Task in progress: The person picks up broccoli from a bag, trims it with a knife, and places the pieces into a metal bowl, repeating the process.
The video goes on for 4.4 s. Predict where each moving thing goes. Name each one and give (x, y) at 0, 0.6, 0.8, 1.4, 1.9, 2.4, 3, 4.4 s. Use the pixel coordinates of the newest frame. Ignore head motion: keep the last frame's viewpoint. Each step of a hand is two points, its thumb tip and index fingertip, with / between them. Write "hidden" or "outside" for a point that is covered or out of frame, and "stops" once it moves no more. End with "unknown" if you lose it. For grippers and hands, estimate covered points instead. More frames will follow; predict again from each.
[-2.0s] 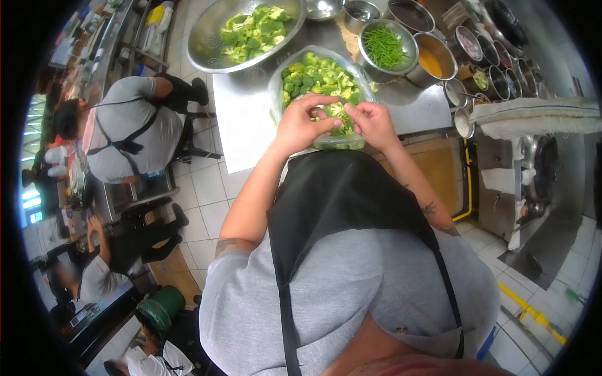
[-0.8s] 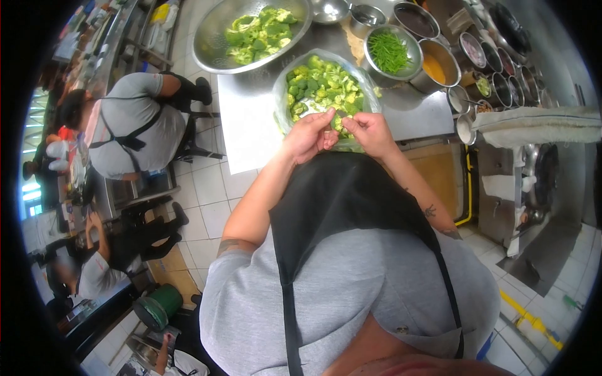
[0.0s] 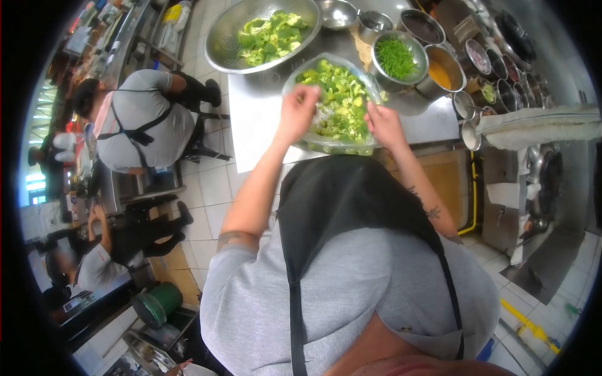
small paring knife: (370, 106) (356, 118) (359, 116) (355, 115) (357, 118) (355, 120) (356, 114) (368, 106)
broccoli floret: hidden hidden (298, 95) (336, 111) (342, 112) (345, 110) (345, 102) (327, 104)
left hand: (318, 86)/(314, 96) (297, 108)/(299, 100) (295, 97)/(293, 86) (333, 119)/(341, 100) (353, 123)/(355, 100) (355, 124)/(357, 100) (351, 114)/(353, 92) (329, 91)/(333, 93)
right hand: (368, 104)/(366, 121) (354, 125)/(352, 124) (358, 122)/(354, 120) (354, 118)/(349, 122) (356, 122)/(355, 123) (356, 125)/(355, 129) (352, 121)/(354, 127) (367, 112)/(358, 97)

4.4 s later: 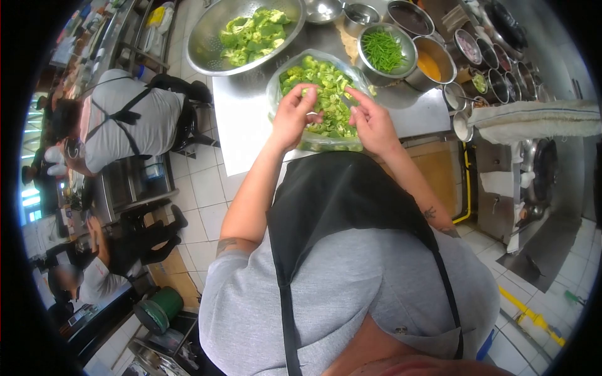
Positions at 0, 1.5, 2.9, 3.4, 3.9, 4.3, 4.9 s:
small paring knife: (356, 102) (350, 119) (354, 116) (354, 116) (354, 125) (352, 125) (355, 116)
broccoli floret: (312, 103) (330, 110) (326, 109) (328, 109) (331, 116) (329, 113) (311, 102)
left hand: (314, 90)/(319, 91) (339, 124)/(338, 100) (339, 122)/(330, 100) (338, 121)/(333, 99) (341, 135)/(338, 104) (339, 131)/(335, 103) (320, 111)/(319, 96)
right hand: (355, 109)/(345, 94) (347, 122)/(346, 119) (351, 118)/(355, 117) (350, 117)/(355, 115) (349, 129)/(351, 129) (347, 129)/(349, 128) (346, 117)/(364, 120)

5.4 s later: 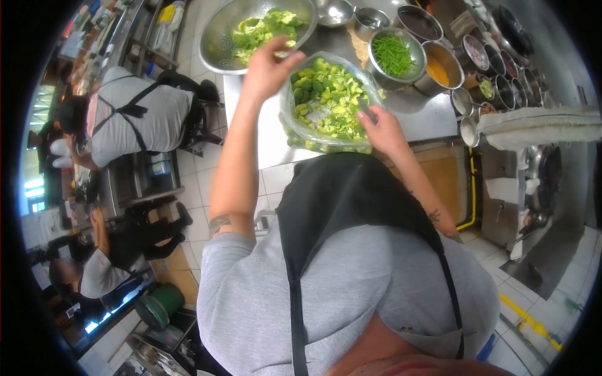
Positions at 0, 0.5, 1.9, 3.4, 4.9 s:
small paring knife: (368, 111) (365, 107) (366, 119) (362, 124) (366, 121)
broccoli floret: hidden hidden (348, 113) (346, 116) (290, 88)
left hand: (302, 56)/(287, 38) (306, 119)/(301, 107) (360, 125)/(348, 106) (355, 126)/(351, 105) (295, 93)/(289, 79)
right hand: (359, 114)/(366, 115) (361, 113)/(360, 118) (363, 121)/(361, 115) (358, 128)/(353, 124) (362, 123)/(365, 131)

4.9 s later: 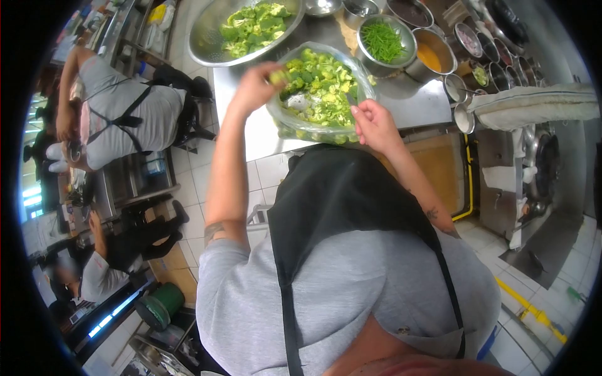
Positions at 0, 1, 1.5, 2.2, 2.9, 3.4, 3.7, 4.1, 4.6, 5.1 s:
small paring knife: (355, 106) (352, 108) (341, 110) (349, 107) (351, 107) (345, 118) (351, 95) (351, 106) (357, 97) (353, 97)
large broccoli floret: hidden (301, 93) (320, 96) (333, 96) (334, 99) (327, 85) (328, 93) (336, 93) (327, 91) (326, 91)
left hand: (282, 82)/(277, 69) (304, 97)/(300, 82) (300, 89)/(318, 82) (321, 92)/(336, 82) (344, 105)/(346, 84) (335, 90)/(338, 73) (336, 100)/(339, 79) (345, 103)/(345, 82) (345, 102)/(333, 83) (344, 106)/(332, 82)
right hand: (351, 109)/(354, 117) (350, 114)/(353, 120) (339, 115)/(340, 120) (349, 110)/(350, 107) (350, 108)/(350, 105) (338, 118)/(340, 115) (351, 99)/(353, 97) (347, 107)/(348, 105) (354, 102)/(354, 102) (352, 101)/(352, 100)

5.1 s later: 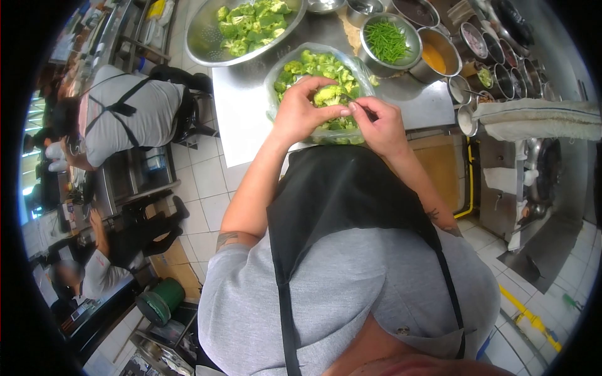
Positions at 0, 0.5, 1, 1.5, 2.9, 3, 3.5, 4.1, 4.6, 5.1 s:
small paring knife: (355, 102) (354, 112) (355, 114) (352, 114) (361, 104) (362, 103) (358, 109) (357, 105) (352, 106) (343, 110)
large broccoli floret: (327, 96) (324, 101) (324, 102) (326, 102) (254, 32) (254, 32) (254, 32) hidden hidden hidden
small broccoli floret: hidden hidden hidden hidden hidden hidden (289, 95) (319, 101) (327, 103) (332, 108)
left hand: (345, 112)/(334, 86) (339, 116)/(330, 90) (340, 119)/(329, 92) (342, 122)/(328, 93) (267, 39)/(241, 23) (264, 33)/(244, 18) (288, 102)/(283, 95) (313, 104)/(322, 93) (329, 115)/(334, 91) (331, 123)/(336, 96)
right hand: (353, 107)/(354, 105) (352, 111)/(353, 109) (352, 114)/(354, 113) (350, 114)/(350, 111) (352, 111)/(365, 113) (352, 110)/(363, 110) (350, 116)/(360, 117) (350, 110)/(351, 118) (356, 111)/(352, 106) (348, 115)/(344, 106)

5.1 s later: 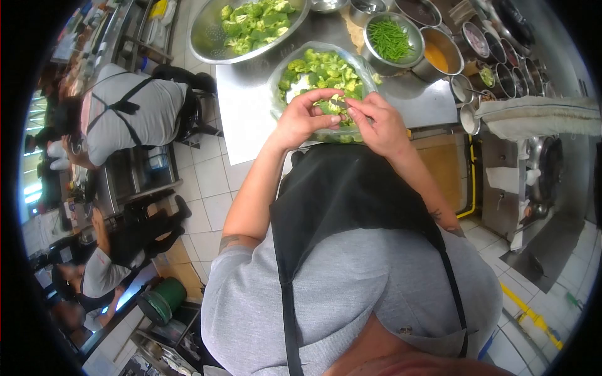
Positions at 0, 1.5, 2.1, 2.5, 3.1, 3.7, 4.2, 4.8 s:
small broccoli floret: (336, 104) (324, 99) (323, 105) (326, 104) (327, 109) (330, 100) (324, 108) (299, 100)
left hand: (335, 119)/(340, 93) (319, 98)/(329, 88) (330, 110)/(338, 93) (332, 114)/(338, 88) (334, 125)/(339, 99) (333, 108)/(340, 93) (336, 116)/(339, 96) (307, 104)/(307, 95)

